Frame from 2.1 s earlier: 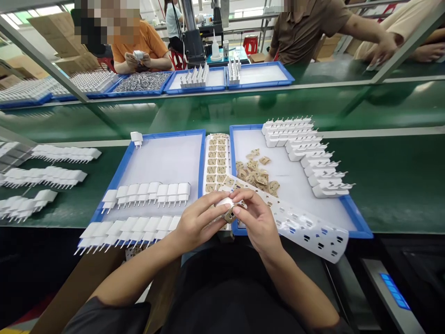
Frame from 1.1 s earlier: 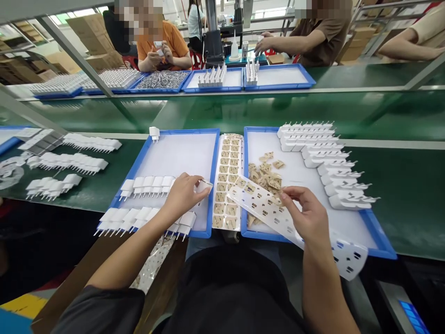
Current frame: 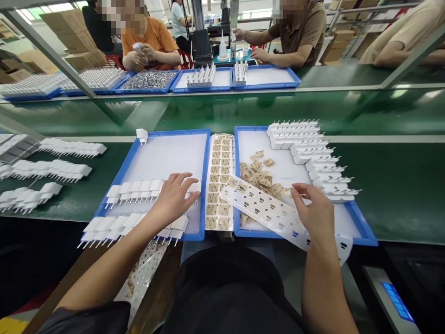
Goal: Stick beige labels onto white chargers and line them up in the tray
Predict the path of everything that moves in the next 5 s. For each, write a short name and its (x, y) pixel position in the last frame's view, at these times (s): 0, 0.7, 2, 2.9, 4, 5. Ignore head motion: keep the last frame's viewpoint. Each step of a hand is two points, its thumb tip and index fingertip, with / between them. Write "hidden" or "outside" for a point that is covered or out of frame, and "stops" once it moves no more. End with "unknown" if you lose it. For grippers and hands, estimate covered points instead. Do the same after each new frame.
white charger: hidden hidden hidden (253, 210) (221, 213) (220, 211)
white label backing sheet: (282, 218) (293, 224) (288, 214) stops
beige label: hidden (240, 184) (252, 237) (262, 245) (228, 232) (221, 214)
left hand: (198, 191)/(197, 182) (239, 190)/(240, 176) (300, 190)/(307, 179) (247, 215)/(244, 191) (221, 220)/(217, 204) (223, 218)/(218, 206)
right hand: (294, 190)/(291, 186) (244, 188)/(239, 180) (254, 231)/(253, 232) (271, 234)/(271, 232) (235, 219)/(236, 221) (227, 206)/(230, 206)

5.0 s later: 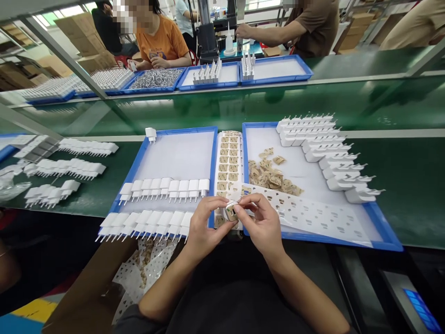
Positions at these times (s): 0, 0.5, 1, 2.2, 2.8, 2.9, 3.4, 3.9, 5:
white charger: (230, 211) (230, 208) (229, 209) (201, 216) stops
beige label: hidden hidden hidden hidden hidden hidden (246, 200) hidden (263, 205)
left hand: (233, 218)/(227, 205) (230, 216)/(222, 207) (228, 218)/(221, 208) (198, 211)/(196, 204) (198, 213)/(197, 204) (201, 211)/(200, 202) (238, 198)/(241, 186) (251, 200)/(251, 186) (257, 207)/(257, 191)
right hand: (237, 206)/(240, 205) (238, 205)/(237, 198) (237, 209)/(235, 202) (276, 190)/(273, 186) (274, 190)/(270, 188) (270, 191)/(266, 187) (257, 194)/(250, 191) (255, 199)/(250, 201) (260, 204)/(259, 201)

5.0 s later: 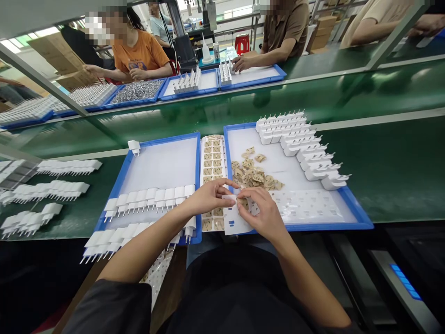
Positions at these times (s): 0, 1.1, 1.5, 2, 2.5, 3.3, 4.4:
white charger: hidden hidden hidden hidden (260, 126) (201, 219) (164, 240)
white label backing sheet: (284, 209) (277, 204) (275, 205) (273, 206) (266, 203) stops
beige label: (243, 202) (248, 207) (249, 208) (249, 206) (250, 204) (245, 203) (180, 230)
left hand: (237, 205)/(238, 190) (236, 207)/(237, 192) (232, 206)/(234, 190) (225, 197)/(226, 186) (272, 142)/(269, 129) (199, 229)/(198, 203) (180, 228)/(181, 231)
right hand: (241, 202)/(239, 199) (242, 205)/(238, 202) (241, 205)/(235, 201) (249, 197)/(247, 198) (258, 201)/(251, 202) (253, 203)/(250, 202) (187, 220)/(181, 218)

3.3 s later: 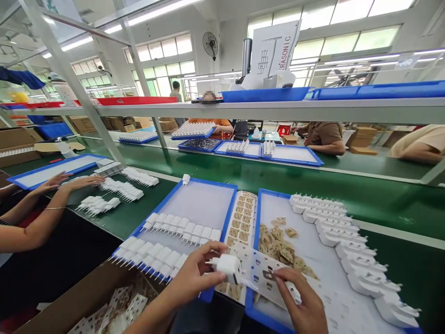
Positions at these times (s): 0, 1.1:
white charger: (228, 268) (191, 272)
beige label: (269, 275) (211, 269)
left hand: (226, 276)/(227, 250) (207, 267)/(206, 271)
right hand: (278, 279)/(275, 276) (218, 262)/(214, 257)

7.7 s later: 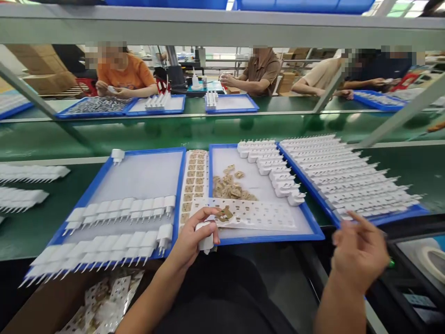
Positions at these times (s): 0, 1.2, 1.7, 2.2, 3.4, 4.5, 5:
white charger: (205, 237) (179, 224) (196, 216) (197, 215) (195, 213) (195, 213) (193, 210)
beige label: (225, 214) (186, 244) (196, 230) (204, 222) (198, 216) stops
left hand: (217, 222)/(218, 215) (187, 229)/(177, 205) (195, 229)/(198, 208) (195, 220)/(193, 207) (196, 219)/(194, 205) (194, 219)/(191, 207) (194, 220)/(191, 212)
right hand: (344, 226)/(353, 209) (191, 237)/(191, 237) (199, 225)/(200, 227) (209, 219)/(210, 218) (202, 209)/(202, 210) (201, 207)/(203, 203) (195, 216)/(192, 208)

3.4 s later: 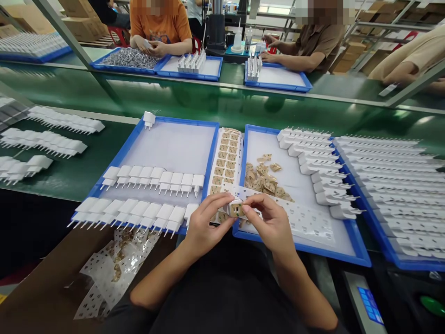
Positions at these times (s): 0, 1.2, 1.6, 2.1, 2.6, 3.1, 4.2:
white charger: (235, 208) (233, 207) (233, 204) (231, 208) (227, 208) (128, 164) (128, 150)
white label backing sheet: (285, 213) (285, 213) (285, 213) (285, 213) (285, 213) (285, 213) (273, 211)
beige label: (236, 211) (233, 209) (233, 212) (232, 214) (247, 228) hidden hidden
left hand: (233, 213)/(235, 198) (230, 213)/(232, 201) (231, 213)/(234, 207) (233, 216)/(233, 209) (226, 216)/(222, 201) (146, 163)/(130, 145) (183, 152)/(176, 144)
right hand: (244, 206)/(243, 206) (241, 202)/(244, 197) (234, 211)/(234, 202) (240, 208)/(234, 202) (255, 213)/(254, 214) (284, 190)/(283, 183) (275, 200)/(271, 193)

